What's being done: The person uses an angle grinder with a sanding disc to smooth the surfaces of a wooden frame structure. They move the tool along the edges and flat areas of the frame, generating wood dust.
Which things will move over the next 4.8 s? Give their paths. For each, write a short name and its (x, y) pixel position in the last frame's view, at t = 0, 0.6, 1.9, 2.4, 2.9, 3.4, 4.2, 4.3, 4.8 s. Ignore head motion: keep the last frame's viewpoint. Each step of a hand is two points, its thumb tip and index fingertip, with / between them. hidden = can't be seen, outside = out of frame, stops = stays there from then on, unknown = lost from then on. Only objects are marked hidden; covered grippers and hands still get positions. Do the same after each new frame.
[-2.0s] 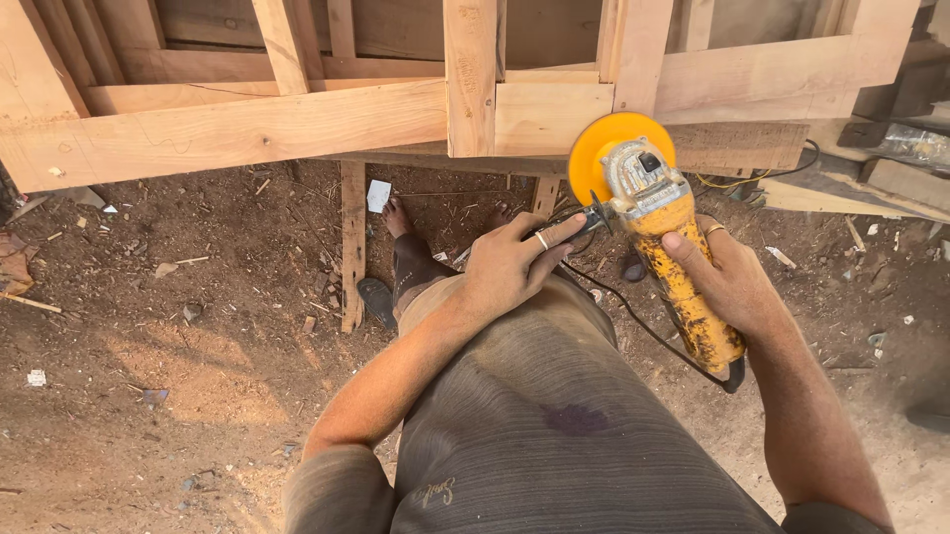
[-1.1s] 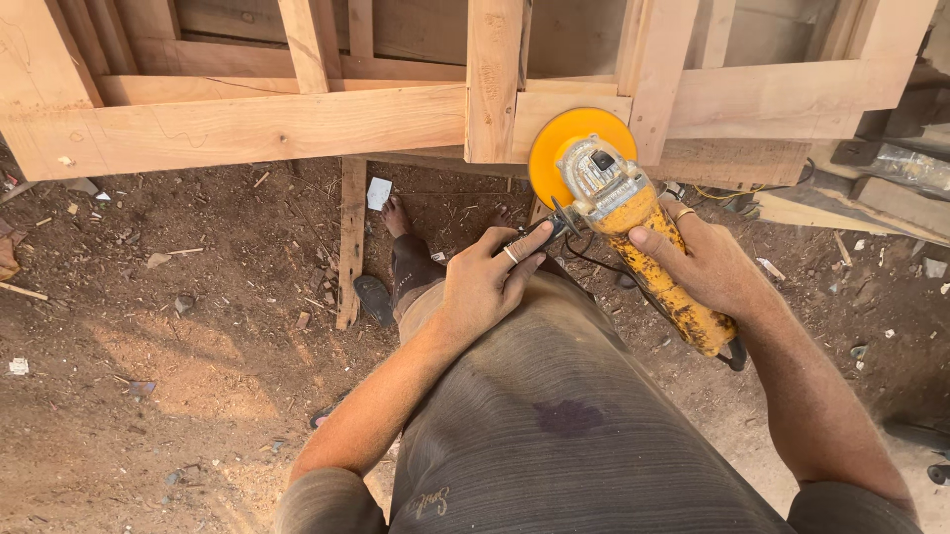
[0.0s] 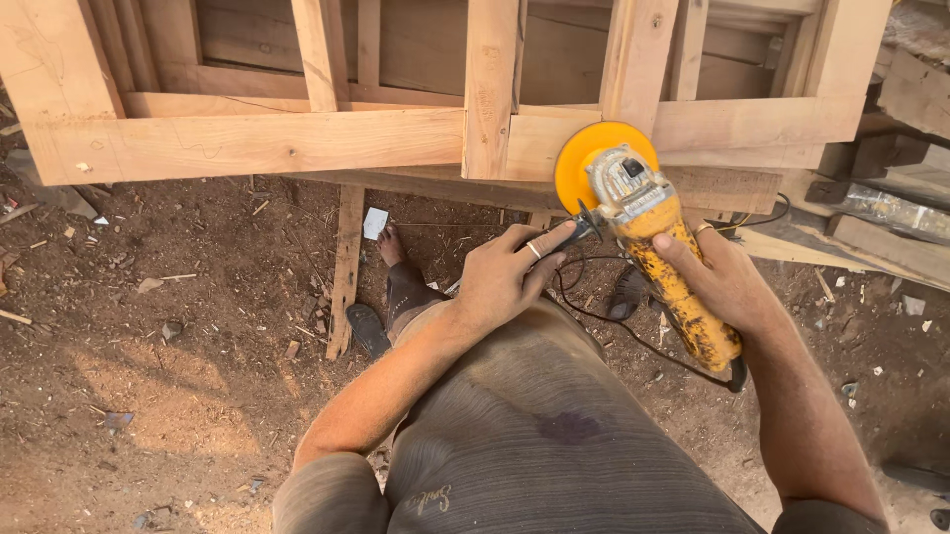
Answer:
yellow angle grinder: (652, 233) (606, 210) (617, 206) (615, 192) (651, 205) (687, 248) (519, 144) (513, 124) outside
left hand: (562, 264)/(573, 228) (526, 248)/(529, 216) (534, 245)/(542, 207) (534, 233)/(538, 194) (568, 243)/(576, 205) (602, 263)/(619, 229) (449, 204)/(463, 153) (444, 183)/(456, 131) outside
right hand: (661, 240)/(678, 260) (617, 220)/(637, 207) (631, 217)/(649, 224) (625, 199)/(647, 180) (659, 215)/(681, 205) (697, 253)/(706, 244) (529, 160)/(542, 98) (520, 138)/(530, 75) outside

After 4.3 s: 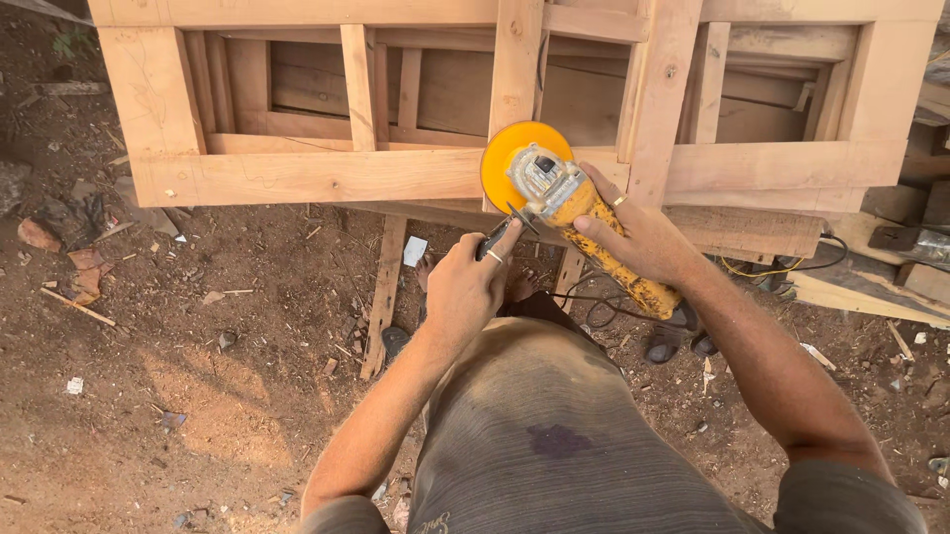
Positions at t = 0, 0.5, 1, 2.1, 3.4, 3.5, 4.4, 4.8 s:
yellow angle grinder: (573, 211) outside (591, 62) (570, 263) (662, 302) (669, 304) (657, 304) (681, 221)
left hand: (505, 262)/(520, 219) (534, 30)/outside (507, 111)/(525, 65) (497, 309)/(513, 274) (574, 330)/(609, 295) (579, 330)/(618, 295) (578, 320)/(615, 288) (600, 242)/(635, 205)
right hand: (580, 224)/(590, 163) outside (592, 70)/(611, 5) (575, 279)/(591, 215) (664, 314)/(690, 264) (670, 313)/(696, 264) (661, 316)/(683, 273) (686, 228)/(704, 184)

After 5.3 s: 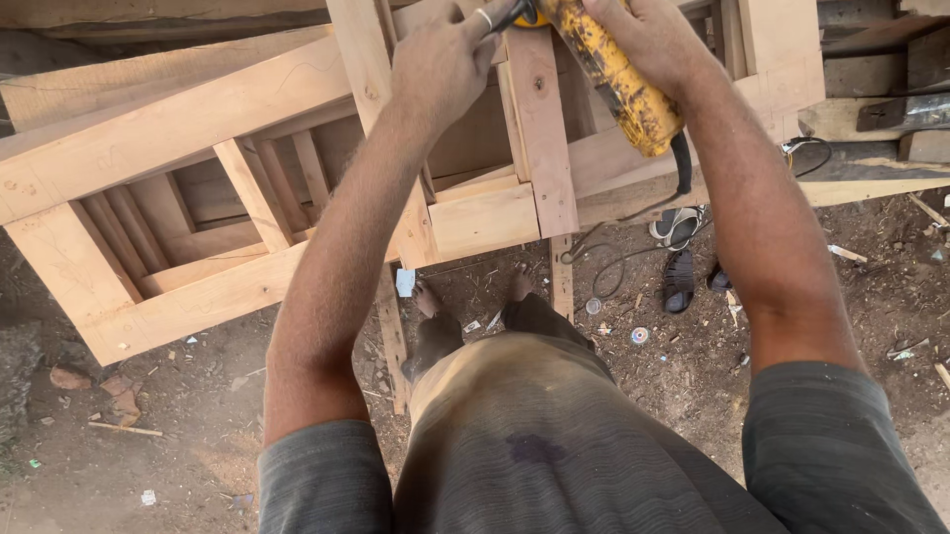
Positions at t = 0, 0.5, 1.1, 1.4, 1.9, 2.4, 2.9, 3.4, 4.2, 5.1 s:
yellow angle grinder: (579, 22) (571, 131) (566, 287) (546, 312) (509, 318) (490, 314) (488, 311) (442, 340) (525, 291) (625, 316)
left hand: (491, 43)/outside (491, 180)/(506, 132) (494, 330)/(508, 291) (468, 354)/(487, 316) (437, 357)/(453, 320) (420, 356)/(433, 322) (414, 362)/(430, 326) (388, 414)/(392, 368) (449, 347)/(464, 304) (551, 355)/(572, 318)
right hand: (593, 2)/(601, 29) (579, 138)/(596, 73) (572, 296)/(591, 235) (549, 327)/(570, 266) (514, 333)/(535, 271) (492, 334)/(513, 270) (489, 333)/(507, 266) (449, 361)/(448, 288) (533, 304)/(549, 239) (639, 327)/(658, 266)

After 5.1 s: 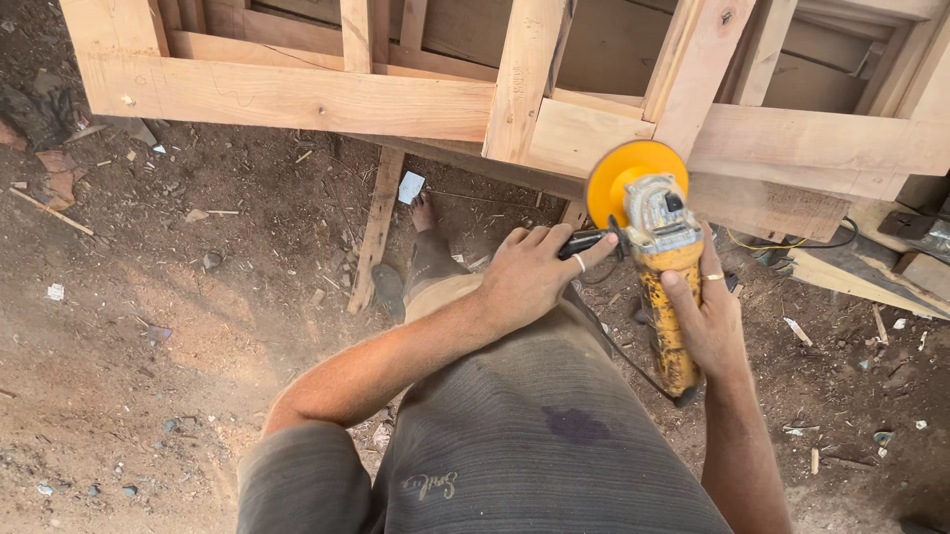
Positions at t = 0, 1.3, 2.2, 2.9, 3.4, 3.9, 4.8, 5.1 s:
yellow angle grinder: (663, 255) (661, 275) (610, 204) (678, 247) (686, 242) (638, 196) (707, 280) (676, 258)
left hand: (572, 269)/(617, 235) (553, 285)/(603, 249) (518, 241)/(547, 194) (577, 259)/(624, 223) (579, 253)/(633, 213) (533, 229)/(574, 183) (606, 285)/(661, 248) (569, 274)/(629, 235)
right hand: (671, 271)/(707, 225) (656, 286)/(703, 240) (614, 226)/(655, 171) (679, 263)/(724, 219) (685, 256)/(730, 214) (638, 214)/(683, 158) (711, 291)/(748, 252) (676, 278)/(713, 236)

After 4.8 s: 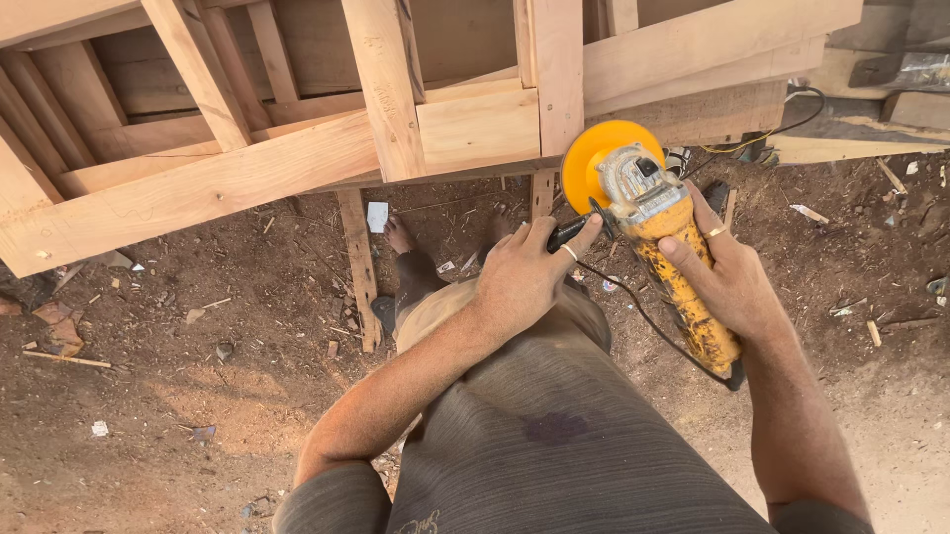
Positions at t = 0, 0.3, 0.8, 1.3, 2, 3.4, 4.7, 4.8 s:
yellow angle grinder: (659, 230) (622, 218) (619, 105) outside (630, 59) (509, 113) outside outside
left hand: (564, 266)/(600, 215) (524, 269)/(564, 214) (518, 155)/(559, 95) outside (538, 100)/(569, 42) (438, 187)/(446, 127) outside (407, 2)/outside
right hand: (665, 240)/(694, 185) (629, 237)/(655, 180) (626, 116)/(653, 63) outside (639, 62)/(665, 10) (521, 123)/(527, 53) outside outside

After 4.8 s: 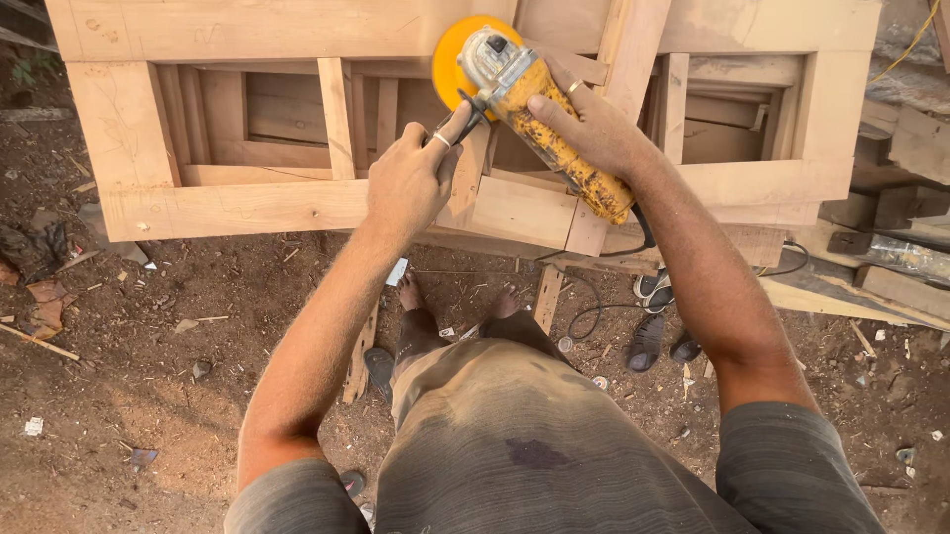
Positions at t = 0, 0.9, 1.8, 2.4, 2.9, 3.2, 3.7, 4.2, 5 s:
yellow angle grinder: (528, 98) (503, 251) (560, 308) (590, 323) (597, 361) (611, 398) (643, 374) (677, 383) (679, 378)
small wooden frame with one crossbar: (561, 65) (561, 65) (561, 65) (561, 65) (561, 65) (561, 65) (561, 65) (513, 8) (523, 33)
left hand: (454, 154)/(469, 104) (445, 310)/(448, 270) (495, 358)/(507, 320) (515, 364)/(535, 327) (521, 387)/(547, 354) (548, 390)/(580, 363) (511, 114)/(537, 76) (493, 34)/outside (522, 21)/(474, 4)
right hand: (533, 105)/(550, 52) (506, 264)/(511, 201) (572, 322)/(584, 263) (597, 334)/(616, 282) (604, 374)/(630, 328) (583, 424)/(634, 379) (621, 384)/(649, 368) (671, 383)/(663, 371) (679, 386)/(659, 367)

